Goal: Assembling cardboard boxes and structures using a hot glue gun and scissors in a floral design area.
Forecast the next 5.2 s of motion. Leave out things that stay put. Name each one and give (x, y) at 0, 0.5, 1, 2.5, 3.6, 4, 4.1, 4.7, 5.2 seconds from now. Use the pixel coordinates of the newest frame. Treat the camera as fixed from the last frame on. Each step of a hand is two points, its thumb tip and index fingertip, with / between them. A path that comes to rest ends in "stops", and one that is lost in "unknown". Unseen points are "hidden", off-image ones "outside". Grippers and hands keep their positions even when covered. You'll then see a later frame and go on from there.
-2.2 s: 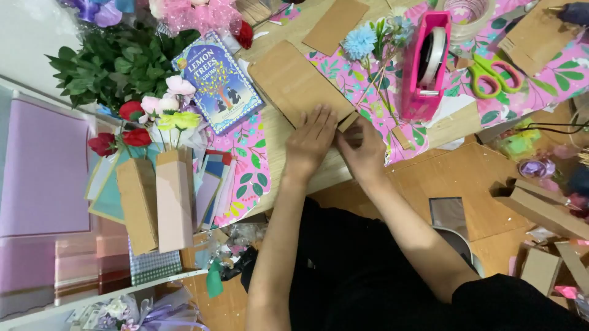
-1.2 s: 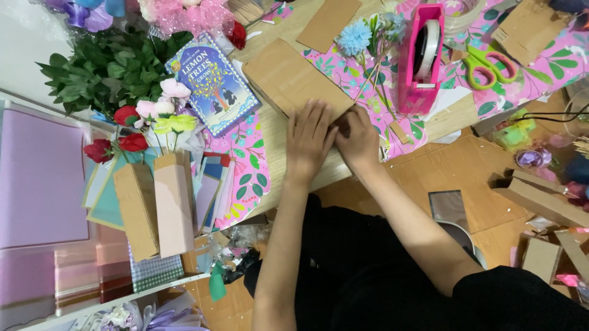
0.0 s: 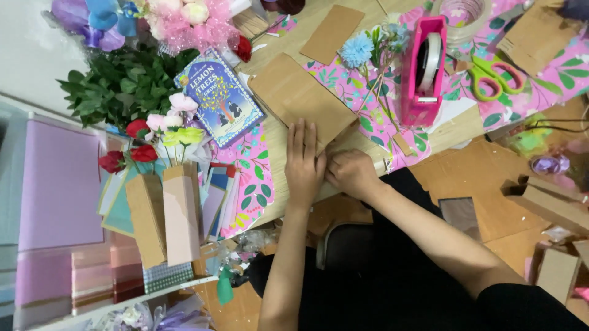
taped folded cardboard strip: hidden (346, 133) (358, 132) (366, 135) (397, 162) (396, 166) (399, 166) (392, 169) (389, 171)
left hand: (325, 147)/(316, 124) (321, 147)/(315, 122) (331, 154)/(330, 123) (336, 147)/(317, 122) (378, 166)/(374, 174) (390, 168)/(385, 161) (393, 169)/(388, 164) (383, 150)/(383, 148) (373, 156)/(371, 156)
right hand: (326, 166)/(331, 163) (342, 144)/(350, 124) (345, 140)/(360, 134) (360, 150)/(380, 133) (421, 157)/(419, 147) (413, 155)/(407, 150) (413, 153)/(407, 148) (397, 147)/(392, 148) (388, 150)/(389, 152)

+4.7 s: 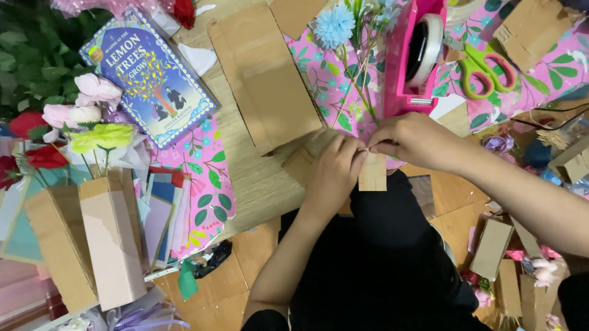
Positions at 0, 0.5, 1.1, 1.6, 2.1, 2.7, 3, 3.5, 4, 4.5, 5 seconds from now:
green-handled scissors: (480, 64) (480, 64) (480, 64) (480, 64) (480, 64) (480, 64) (480, 64) (480, 64) (464, 73) (534, 199) (425, 211)
flat cardboard rectangle: (296, 13) (296, 13) (296, 13) (296, 13) outside (291, 55) (287, 99) (345, 168) (342, 161) (335, 154) (360, 156)
taped folded cardboard strip: (372, 171) (366, 170) (368, 171) (361, 166) (299, 178) (274, 175) (234, 166) (238, 171) stops
small folded cardboard piece: (299, 165) (299, 165) (299, 165) (299, 165) (299, 165) (259, 170) hidden hidden hidden hidden hidden
left hand: (366, 153)/(365, 150) (350, 154)/(348, 154) (353, 146)/(349, 158) (371, 164)/(358, 138) (294, 184)/(281, 163) (273, 178)/(263, 170) (232, 165)/(202, 154) (312, 181)/(301, 158) (311, 182)/(298, 164) (307, 182)/(289, 164) (321, 181)/(306, 161)
right hand: (379, 148)/(374, 148) (367, 148)/(368, 149) (368, 152)/(369, 147) (371, 145)/(368, 145) (333, 3)/outside outside (373, 117)/(360, 118) (495, 99)/(495, 60) (473, 90)/(484, 73) (515, 227)/(512, 207) (432, 242)/(409, 210)

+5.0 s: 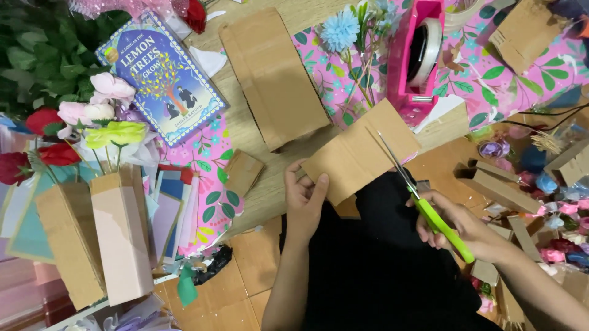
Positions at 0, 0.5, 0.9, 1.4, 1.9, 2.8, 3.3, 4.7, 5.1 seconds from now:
green-handled scissors: (425, 207) (425, 202) (420, 199) (418, 193) (412, 186) (396, 167) (518, 89) (448, 86) (448, 86)
flat cardboard rectangle: (361, 152) (364, 153) (362, 152) (359, 152) (359, 157) (344, 163) (199, 166) (218, 143) (218, 143)
plain narrow cardboard strip: hidden hidden hidden hidden hidden (367, 127) (367, 127) (353, 126) (356, 129)
left hand: (323, 180)/(307, 161) (327, 181)/(311, 162) (326, 178)/(310, 160) (324, 179)/(315, 158) (328, 181)/(321, 157) (324, 180)/(316, 154) (189, 184)/(155, 176) (366, 156)/(368, 139) (355, 146)/(365, 142)
right hand: (433, 237)/(409, 206) (424, 231)/(409, 202) (424, 229)/(411, 200) (425, 228)/(409, 201) (411, 222)/(405, 195) (390, 186)/(393, 182) (512, 125)/(530, 87) (372, 155)/(363, 147) (373, 154)/(366, 145)

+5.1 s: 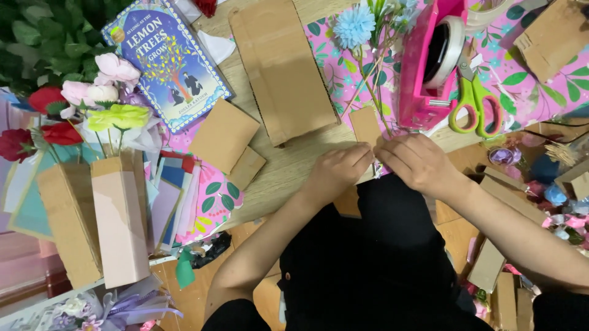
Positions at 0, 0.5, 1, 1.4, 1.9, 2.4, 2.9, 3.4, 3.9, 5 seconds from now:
plain narrow cardboard strip: (367, 131) (362, 117) (366, 129) (363, 129) (363, 127) (356, 125) (357, 123) (363, 121) (355, 129) (355, 163)
left hand: (365, 148)/(375, 146) (368, 150)/(372, 137) (367, 146)/(371, 151) (359, 146)/(367, 154) (358, 149)/(362, 152) (352, 151)/(352, 152) (353, 149)/(344, 147) (352, 144)/(345, 140) (352, 157)/(346, 156) (339, 142)/(341, 138)
right hand: (383, 160)/(376, 148) (377, 143)/(373, 129) (381, 157)/(374, 147) (375, 150)/(371, 147) (378, 151)/(373, 142) (370, 147)/(377, 144) (362, 122)/(368, 126) (372, 144)/(385, 137) (371, 123)/(366, 101) (358, 143)/(353, 133)

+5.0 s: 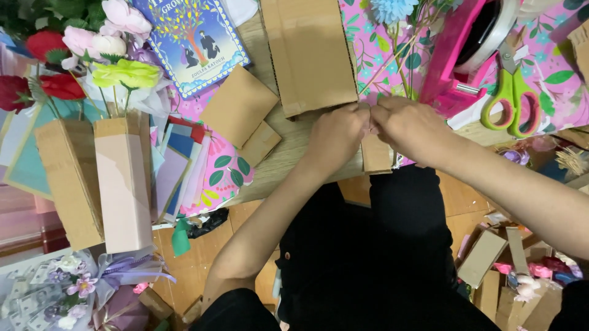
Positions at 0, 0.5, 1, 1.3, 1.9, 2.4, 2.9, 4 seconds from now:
brown cardboard box: (310, 44) (310, 44) (310, 44) (310, 44) (310, 44) (316, 36) (329, 22) (325, 27)
plain narrow cardboard strip: (375, 152) (375, 155) (381, 164) (379, 161) (373, 151) (340, 111) (352, 81) (342, 79)
left hand: (362, 127)/(365, 123) (361, 129)/(364, 138) (373, 143)/(368, 153) (367, 148)/(367, 152) (368, 131)/(366, 136) (305, 90)/(310, 60) (333, 71)/(326, 34) (315, 88)/(329, 55)
right hand: (382, 130)/(379, 119) (383, 136)/(386, 134) (385, 143)/(384, 144) (386, 148)/(379, 141) (385, 154)/(386, 143) (364, 111)/(354, 99) (367, 80)/(365, 73) (357, 83)/(352, 81)

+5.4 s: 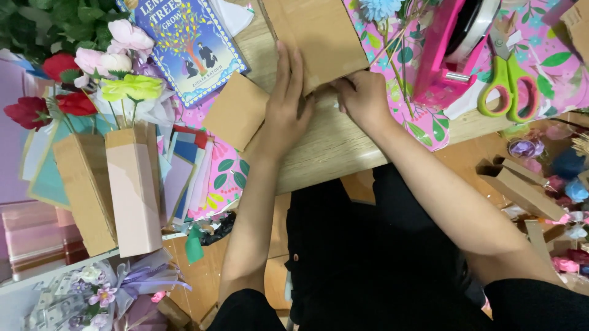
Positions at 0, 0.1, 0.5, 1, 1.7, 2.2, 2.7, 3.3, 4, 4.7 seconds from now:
brown cardboard box: (315, 32) (314, 33) (313, 27) (314, 24) (308, 32) (310, 36) (331, 43) (331, 43) (311, 23) (330, 50)
plain narrow cardboard strip: (327, 88) (327, 89) (324, 88) (327, 88) (333, 86) (339, 84) (345, 81) (345, 81) hidden hidden
left hand: (310, 100)/(300, 52) (308, 100)/(302, 53) (310, 94)/(297, 50) (331, 98)/(322, 56) (319, 51)/(311, 14) (355, 41)/(333, 5) unknown
right hand: (336, 79)/(329, 85) (336, 81)/(329, 85) (331, 90)/(331, 86) (335, 90)/(332, 90) (348, 102)/(336, 92) (331, 96)/(331, 95) (366, 127)/(365, 117) (374, 114)/(367, 98) (373, 65)/(344, 36) (380, 130)/(379, 120)

